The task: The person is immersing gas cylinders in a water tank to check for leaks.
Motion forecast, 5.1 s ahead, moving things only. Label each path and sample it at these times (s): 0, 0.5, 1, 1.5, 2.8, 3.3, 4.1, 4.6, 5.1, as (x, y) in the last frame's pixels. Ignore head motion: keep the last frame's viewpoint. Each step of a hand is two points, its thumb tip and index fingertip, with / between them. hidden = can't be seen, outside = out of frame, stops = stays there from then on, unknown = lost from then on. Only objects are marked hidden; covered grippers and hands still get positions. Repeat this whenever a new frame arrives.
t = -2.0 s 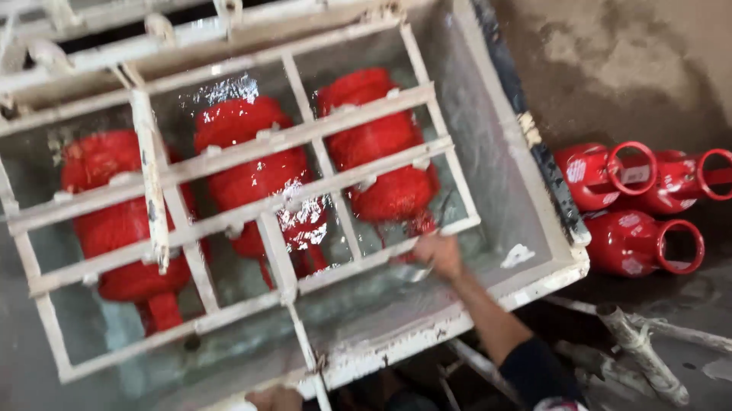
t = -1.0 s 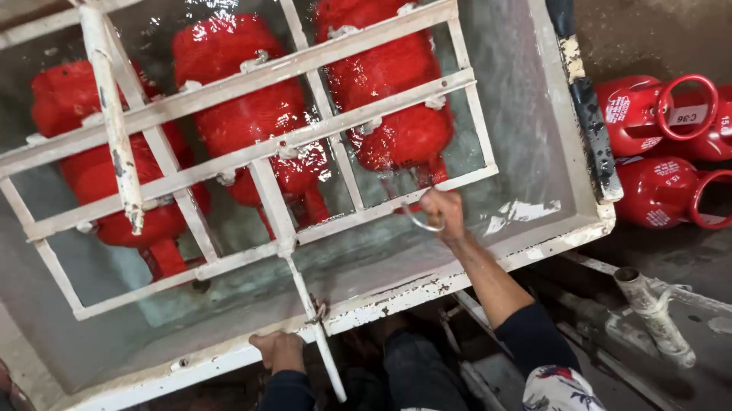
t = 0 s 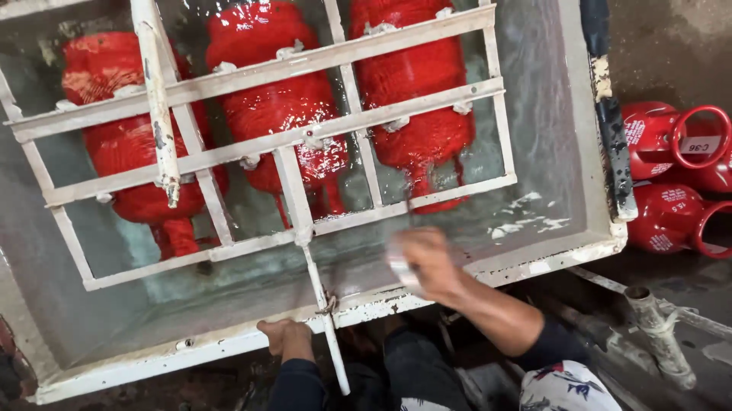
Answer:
metal rod with hooked handle: (412, 228) (416, 205) (553, 185) (462, 206) (530, 250) (481, 249) (407, 219) (262, 230) (288, 185)
red gas cylinder: (412, 80) (413, 78) (414, 78) (411, 78) (399, 69) stops
red gas cylinder: (140, 128) (140, 128) (140, 128) (140, 128) (140, 128) (140, 128) (140, 128) (130, 176) (162, 141)
left hand: (259, 323)/(284, 326) (259, 322)/(282, 321) (259, 322)/(286, 321) (261, 323)/(285, 325) (264, 323)/(292, 329) (268, 319)/(299, 325) (283, 309)/(311, 314) (152, 351)/(171, 353) (154, 336)/(184, 337)
right hand: (392, 251)/(408, 257) (425, 197)/(426, 209) (578, 170)/(553, 173) (467, 204)/(463, 209) (615, 251)/(574, 266) (604, 260)/(587, 289) (527, 257)/(515, 271) (308, 209)/(291, 219) (321, 154)/(301, 164)

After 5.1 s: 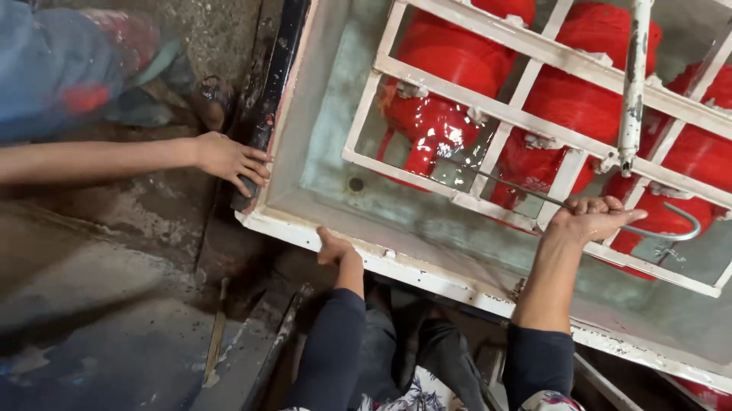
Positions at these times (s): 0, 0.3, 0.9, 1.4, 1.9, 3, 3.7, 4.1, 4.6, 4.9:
metal rod with hooked handle: (572, 207) (594, 200) (473, 196) (393, 142) (414, 178) (365, 158) (360, 170) (474, 266) (582, 374) outside
red gas cylinder: (455, 69) (463, 69) (451, 75) (455, 63) (457, 69) (460, 80) (435, 76) (442, 80) (465, 43) (465, 43)
left hand: (316, 216)/(332, 233) (333, 212)/(345, 233) (260, 145)/(286, 180) (235, 142)/(265, 167) (236, 139)/(263, 165) (242, 138)/(269, 164) (282, 177)/(292, 197) (296, 217)/(317, 235) (293, 203)/(293, 222) (335, 221)/(318, 233)
right hand: (653, 217)/(613, 205) (661, 205)/(623, 194) (469, 168)/(455, 170) (383, 148)/(380, 138) (406, 170)/(398, 172) (337, 147)/(343, 164) (337, 175)/(338, 185) (517, 298)/(478, 279) outside outside

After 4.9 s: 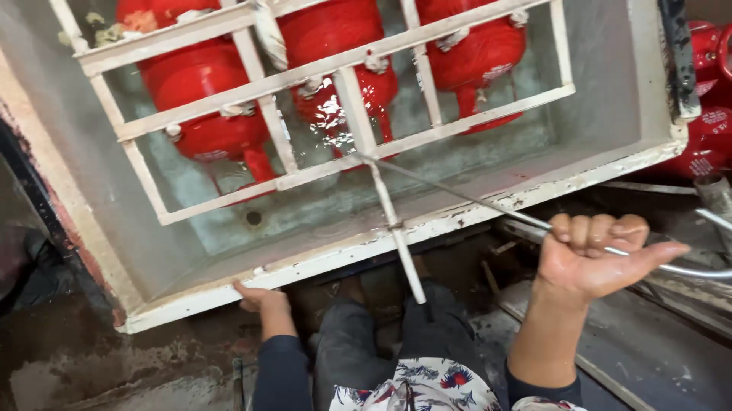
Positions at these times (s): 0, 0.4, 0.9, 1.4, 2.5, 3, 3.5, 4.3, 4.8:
metal rod with hooked handle: (549, 227) (632, 144) (507, 110) (509, 111) (573, 92) (418, 134) (600, 88) (421, 135) (543, 101)
red gas cylinder: (469, 32) (456, 16) (448, 32) (453, 29) (451, 25) (456, 10) (461, 12) (462, 8) outside
left hand: (236, 280)/(245, 297) (321, 248)/(339, 259) (318, 256)/(338, 261) (320, 260)/(341, 265) (316, 260)/(336, 264) (313, 257)/(332, 259) (317, 261)/(337, 258) (316, 260)/(337, 259) (318, 258)/(344, 264)
right hand: (682, 256)/(608, 244) (709, 145)/(654, 135) (503, 103)/(489, 108) (511, 109)/(509, 107) (602, 69)/(575, 78) (376, 138)/(394, 143) (664, 57)/(623, 70) (405, 131)/(414, 138) (538, 141)/(525, 114)

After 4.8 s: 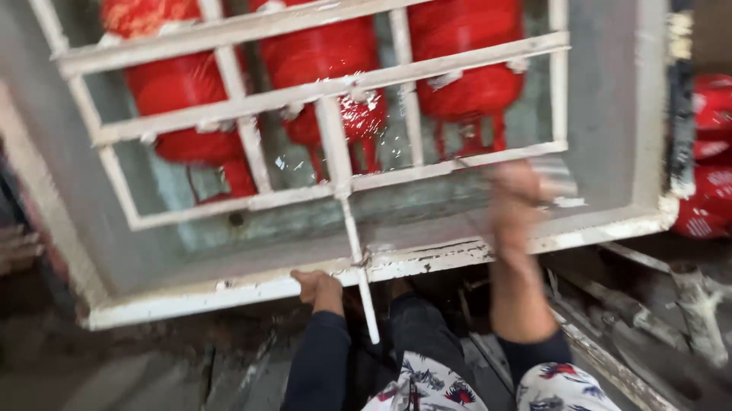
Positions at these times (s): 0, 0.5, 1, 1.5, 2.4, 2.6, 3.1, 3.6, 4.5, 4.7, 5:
metal rod with hooked handle: (515, 177) (422, 190) (387, 180) (448, 142) (289, 162) (248, 189) (266, 185) (277, 180) (294, 189) (290, 188) (295, 215)
red gas cylinder: (469, 48) (454, 13) stops
red gas cylinder: (320, 66) (315, 78) (313, 72) (328, 60) (303, 52) (311, 39) (310, 38) (304, 34) (310, 41) (309, 39) (314, 54)
right hand: (498, 224)/(498, 183) (444, 190)/(429, 198) (390, 179)/(390, 187) (478, 117)/(461, 125) (283, 170)/(268, 170) (217, 191)/(235, 199) (239, 189)/(258, 191) (256, 186)/(270, 191) (282, 188)/(297, 196) (272, 184)/(289, 191) (262, 217)/(284, 219)

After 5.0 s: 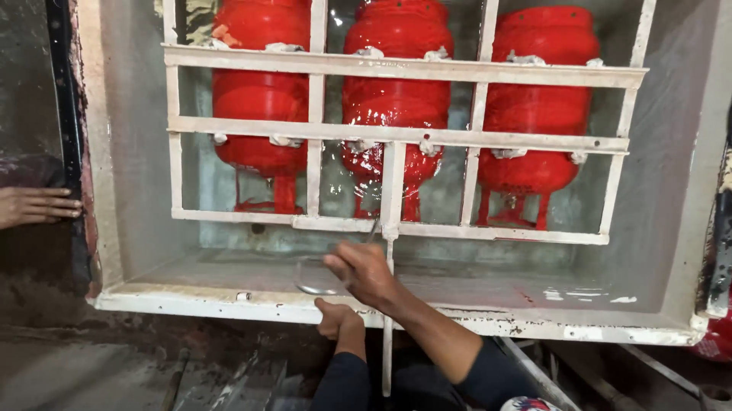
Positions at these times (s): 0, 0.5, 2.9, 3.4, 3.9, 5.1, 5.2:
metal rod with hooked handle: (357, 260) (558, 313) hidden hidden hidden (455, 410) outside
left hand: (316, 296)/(337, 312) (314, 295)/(337, 311) (218, 276)/(241, 284) (224, 274)/(244, 284) (224, 257)/(244, 266) (277, 354)/(265, 344) (279, 359)/(267, 352)
right hand: (326, 254)/(344, 261) (687, 346)/(619, 339) unknown

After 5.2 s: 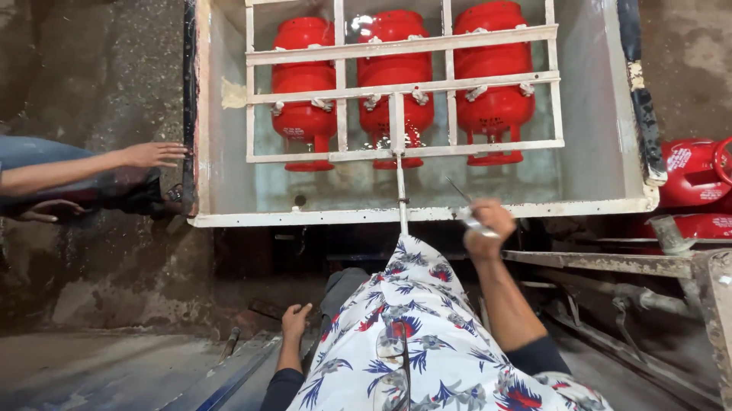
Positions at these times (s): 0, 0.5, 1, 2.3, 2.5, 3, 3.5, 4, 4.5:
metal rod with hooked handle: (469, 207) (580, 243) (606, 234) (618, 209) (609, 210) (501, 187) (481, 198) (485, 217) (468, 218)
left hand: (311, 300)/(301, 301) (319, 296)/(309, 295) (325, 314)/(314, 314) (330, 315)/(317, 313) (327, 315)/(314, 313) (327, 323)/(316, 322) (327, 335)/(315, 334) (324, 327)/(314, 327) (319, 319)/(308, 317)
right hand: (477, 205)/(475, 216) (611, 235)/(582, 240) (639, 220)/(602, 228) (648, 192)/(610, 203) (623, 184)/(592, 199) (500, 192)/(490, 195) (477, 200)/(478, 207) (469, 228)/(478, 211) (445, 245)/(459, 226)

